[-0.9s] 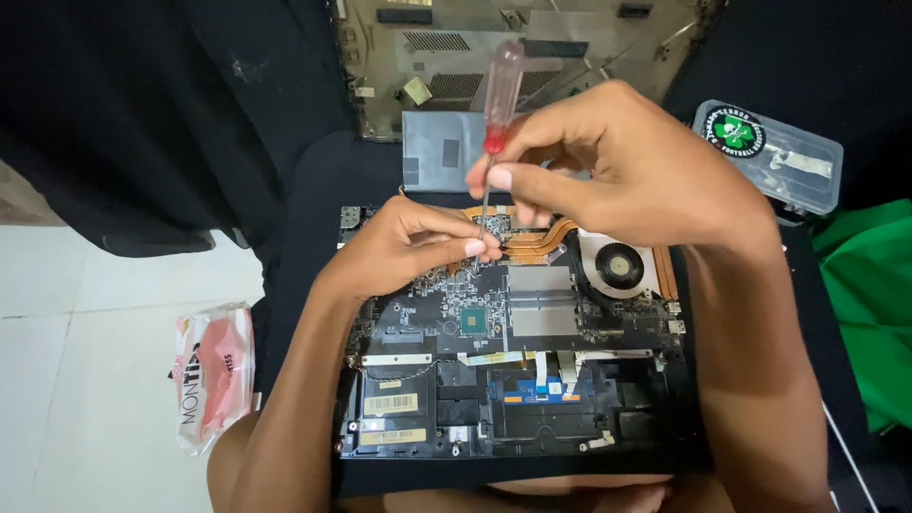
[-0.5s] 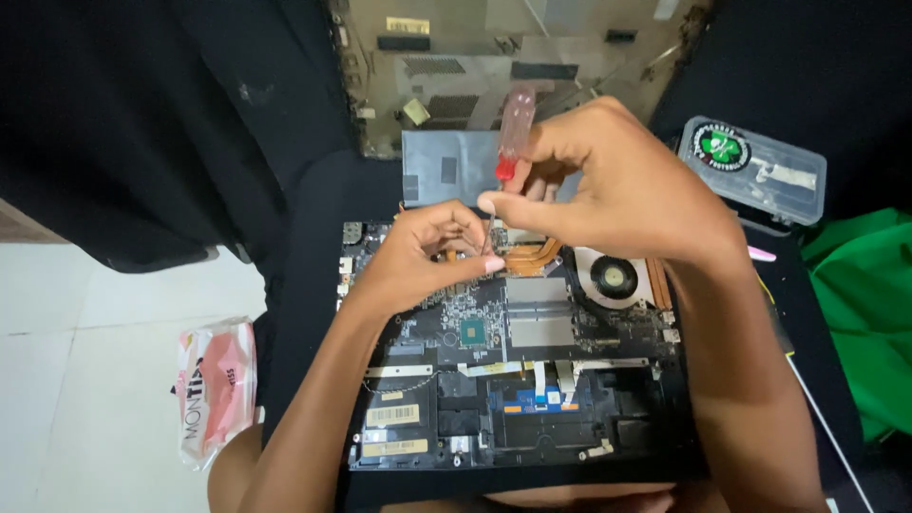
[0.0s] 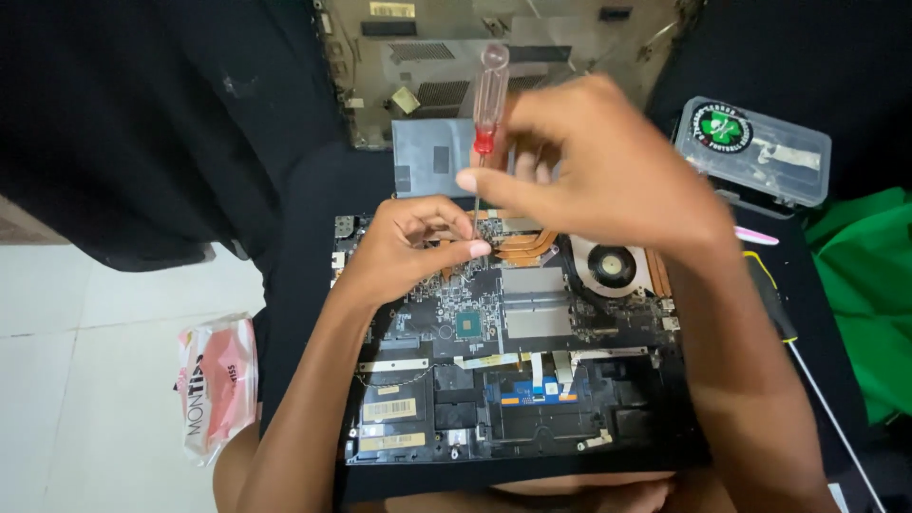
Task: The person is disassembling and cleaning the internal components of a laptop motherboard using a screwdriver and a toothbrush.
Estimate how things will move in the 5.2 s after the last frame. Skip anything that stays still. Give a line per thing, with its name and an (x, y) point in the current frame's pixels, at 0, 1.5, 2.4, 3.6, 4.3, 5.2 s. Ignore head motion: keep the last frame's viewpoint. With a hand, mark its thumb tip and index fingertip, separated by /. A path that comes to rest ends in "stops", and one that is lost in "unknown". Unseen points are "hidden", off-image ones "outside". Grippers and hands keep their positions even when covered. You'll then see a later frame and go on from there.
screwdriver with clear red handle: (483, 144) (486, 158) (481, 159) (486, 178) (495, 174) (457, 179)
left hand: (484, 249)/(474, 245) (476, 246)/(488, 244) (481, 251)/(477, 244) (473, 254)/(493, 255) (490, 250)/(486, 253) (467, 252)/(475, 242)
right hand: (466, 178)/(486, 182) (476, 180)/(458, 165) (455, 192)/(564, 206) (471, 148)/(471, 126) (494, 142)/(458, 97) (455, 171)/(471, 148)

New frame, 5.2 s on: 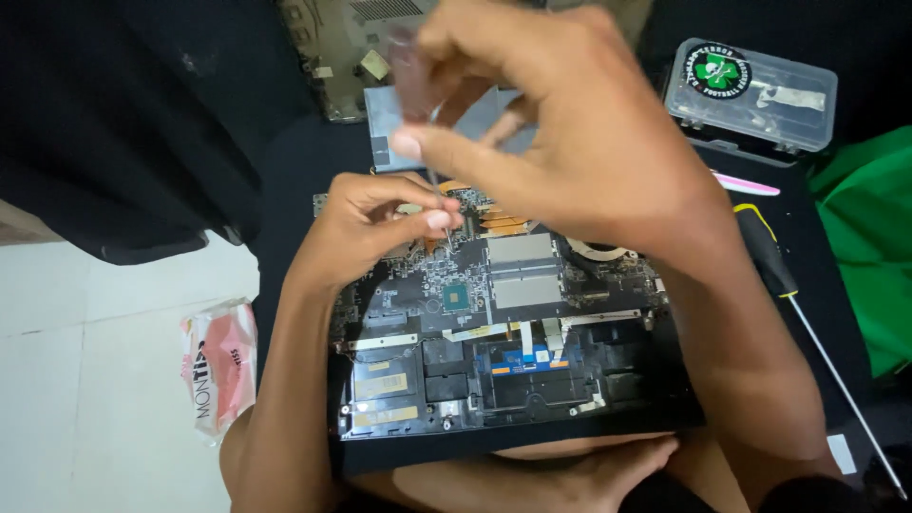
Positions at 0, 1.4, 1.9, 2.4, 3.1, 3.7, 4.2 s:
screwdriver with clear red handle: (420, 140) (400, 89) (397, 90) (374, 101) (358, 134) (370, 128) (430, 147)
left hand: (445, 219)/(453, 208) (408, 208)/(414, 207) (408, 208)/(414, 207) (394, 212)/(406, 208) (387, 221)/(380, 205) (398, 213)/(415, 221) (436, 233)/(421, 198)
right hand: (404, 127)/(419, 100) (379, 123)/(385, 110) (380, 124)/(386, 114) (368, 160)/(363, 177) (350, 176)/(393, 202) (363, 114)/(308, 21) (344, 122)/(447, 148)

